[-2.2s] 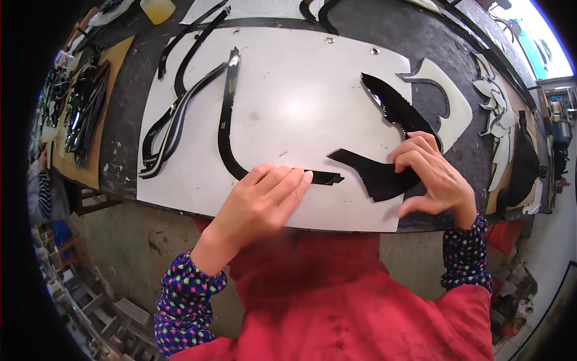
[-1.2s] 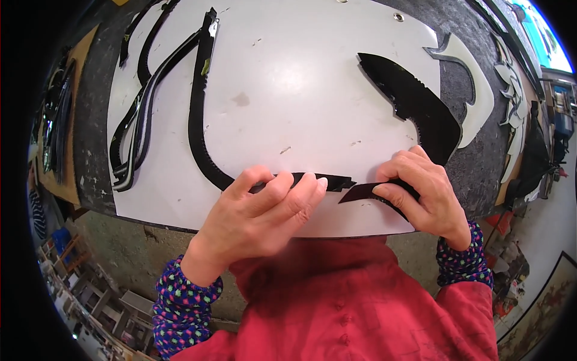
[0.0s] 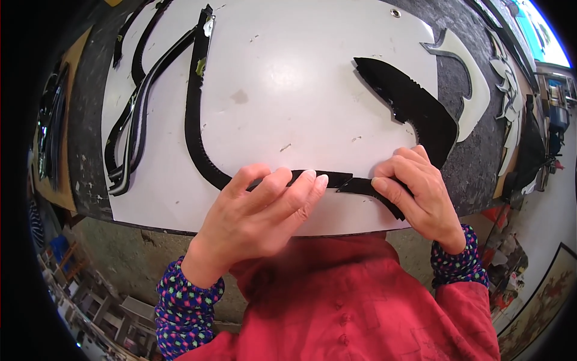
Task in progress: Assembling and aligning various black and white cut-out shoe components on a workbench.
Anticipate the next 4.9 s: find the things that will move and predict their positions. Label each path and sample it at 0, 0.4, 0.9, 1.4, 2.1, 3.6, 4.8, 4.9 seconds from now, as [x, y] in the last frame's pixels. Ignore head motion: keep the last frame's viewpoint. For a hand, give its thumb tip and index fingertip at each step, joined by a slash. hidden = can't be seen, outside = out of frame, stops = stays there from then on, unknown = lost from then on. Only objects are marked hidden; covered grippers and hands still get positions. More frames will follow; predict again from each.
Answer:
curved glossy black strip: [296, 176] [295, 176] [295, 176] [296, 175] [295, 175] [296, 177] [279, 180] [279, 180]
left hand: [290, 200]/[318, 181] [291, 200]/[318, 181] [291, 201]/[318, 181] [295, 199]/[314, 179] [295, 198]/[315, 179] [299, 200]/[336, 179] [319, 205]/[299, 202] [320, 205]/[300, 202]

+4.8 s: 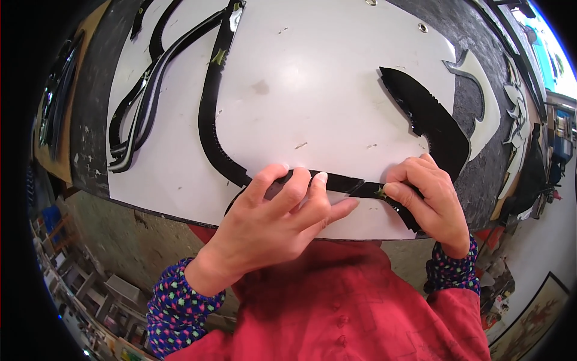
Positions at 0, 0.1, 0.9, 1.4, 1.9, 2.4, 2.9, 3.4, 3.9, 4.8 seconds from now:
black-and-white hook-shaped shoe panel: [447, 141] [446, 140] [447, 143] [446, 143] [446, 143] [446, 145] [446, 146] [452, 153] [450, 161] [464, 169]
left hand: [323, 206]/[305, 202] [324, 207]/[305, 201] [322, 205]/[312, 198] [320, 204]/[316, 195] [320, 205]/[319, 195] [312, 198]/[344, 180] [314, 195]/[345, 177] [309, 193]/[345, 172] [310, 199]/[328, 182] [272, 208]/[283, 199]

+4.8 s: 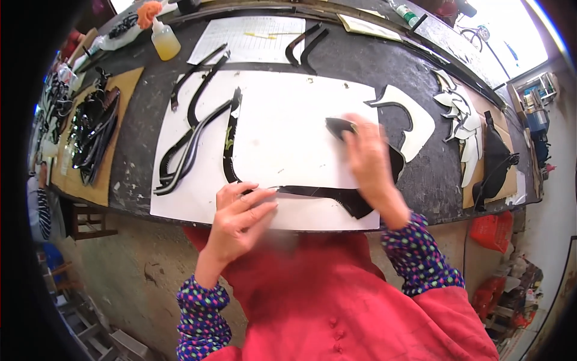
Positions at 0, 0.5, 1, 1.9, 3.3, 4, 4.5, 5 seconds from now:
black-and-white hook-shaped shoe panel: [393, 162] [407, 192] hidden hidden hidden hidden hidden hidden
curved glossy black strip: [230, 140] [230, 140] [230, 140] [231, 153] [245, 192] stops
black-and-white hook-shaped shoe panel: [420, 117] [420, 117] [420, 117] [411, 113] [353, 142] stops
left hand: [272, 215]/[278, 206] [415, 223]/[382, 136] unknown
right hand: [343, 142]/[349, 120] [407, 141]/[399, 116] [405, 121]/[405, 117] [404, 134]/[413, 116] [329, 195]/[331, 190] [325, 189]/[332, 188] [329, 193]/[334, 191] [325, 189]/[331, 189]

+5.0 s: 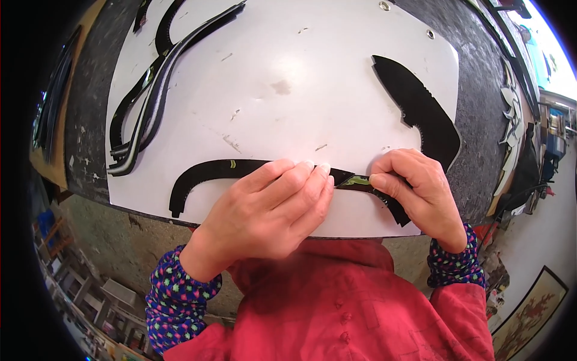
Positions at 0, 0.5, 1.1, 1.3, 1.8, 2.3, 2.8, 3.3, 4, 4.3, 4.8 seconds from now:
curved glossy black strip: [243, 168] [244, 168] [247, 168] [247, 168] [252, 168] [257, 167] [257, 168] [255, 169] [246, 172] [242, 174] [242, 174]
black-and-white hook-shaped shoe panel: [438, 129] [440, 131] [440, 132] [440, 132] [442, 134] [444, 136] [447, 135] [449, 141] [445, 136] [449, 142] [446, 151]
left hand: [308, 200]/[322, 182] [306, 199]/[322, 183] [301, 198]/[322, 180] [298, 198]/[320, 180] [301, 194]/[317, 181] [304, 198]/[333, 184] [312, 189]/[334, 174] [293, 196]/[317, 175] [306, 189]/[345, 165] [271, 177]/[319, 161] [251, 175]/[291, 158]

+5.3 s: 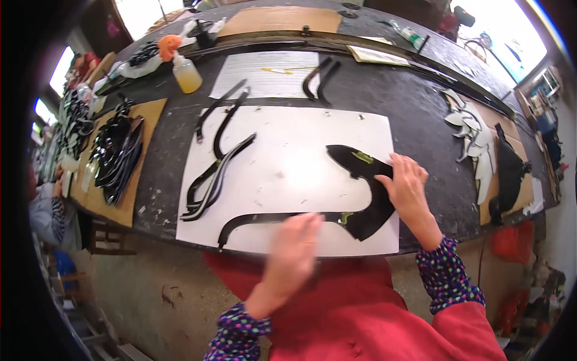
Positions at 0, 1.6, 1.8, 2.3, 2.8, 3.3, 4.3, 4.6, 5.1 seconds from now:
black-and-white hook-shaped shoe panel: hidden [475, 141] [466, 92] [386, 148] [383, 148] [383, 148] [383, 148] [381, 149] [381, 156]
curved glossy black strip: [218, 176] [218, 176] [210, 170] [250, 185] [279, 207] [292, 215] [293, 199] [283, 217] [281, 223]
curved glossy black strip: hidden hidden hidden [260, 181] [294, 208] [315, 209] [164, 151] stops
left hand: [318, 242]/[317, 218] [175, 169]/[176, 162] [216, 172]/[213, 164] [258, 183]/[254, 179] [297, 201]/[296, 198] [316, 214]/[319, 202] [299, 216]/[310, 201] [303, 230]/[317, 217] [302, 236]/[317, 222]
right hand: [381, 173]/[391, 153] [484, 142]/[485, 137] [492, 117]/[493, 109] [383, 185]/[383, 163] [329, 195]/[322, 181] [338, 194]/[335, 192] [337, 239]/[340, 205] [379, 199]/[359, 181] [385, 173]/[370, 158]

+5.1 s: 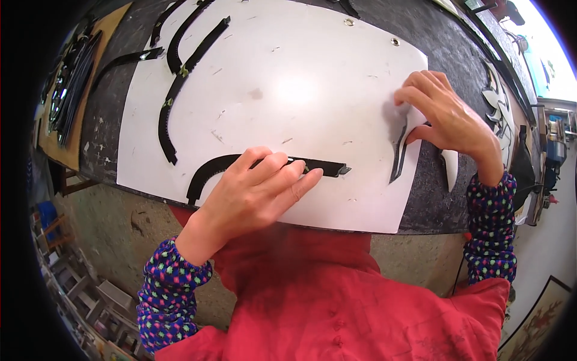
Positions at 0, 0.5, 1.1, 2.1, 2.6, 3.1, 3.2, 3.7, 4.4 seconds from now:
black-and-white hook-shaped shoe panel: [417, 104] [407, 102] [404, 108] stops
curved glossy black strip: [257, 162] [254, 163] [257, 174] stops
left hand: [284, 185]/[310, 170] [284, 186]/[307, 175] [285, 193]/[304, 178] [282, 193]/[310, 181] [279, 192]/[305, 177] [278, 194]/[306, 182] [278, 194]/[306, 182] [279, 191]/[305, 176] [281, 190]/[306, 177]
right hand: [412, 126]/[403, 100] [398, 154]/[391, 133] [374, 192]/[375, 169] [367, 183]/[373, 183] [365, 182]/[370, 183] stops

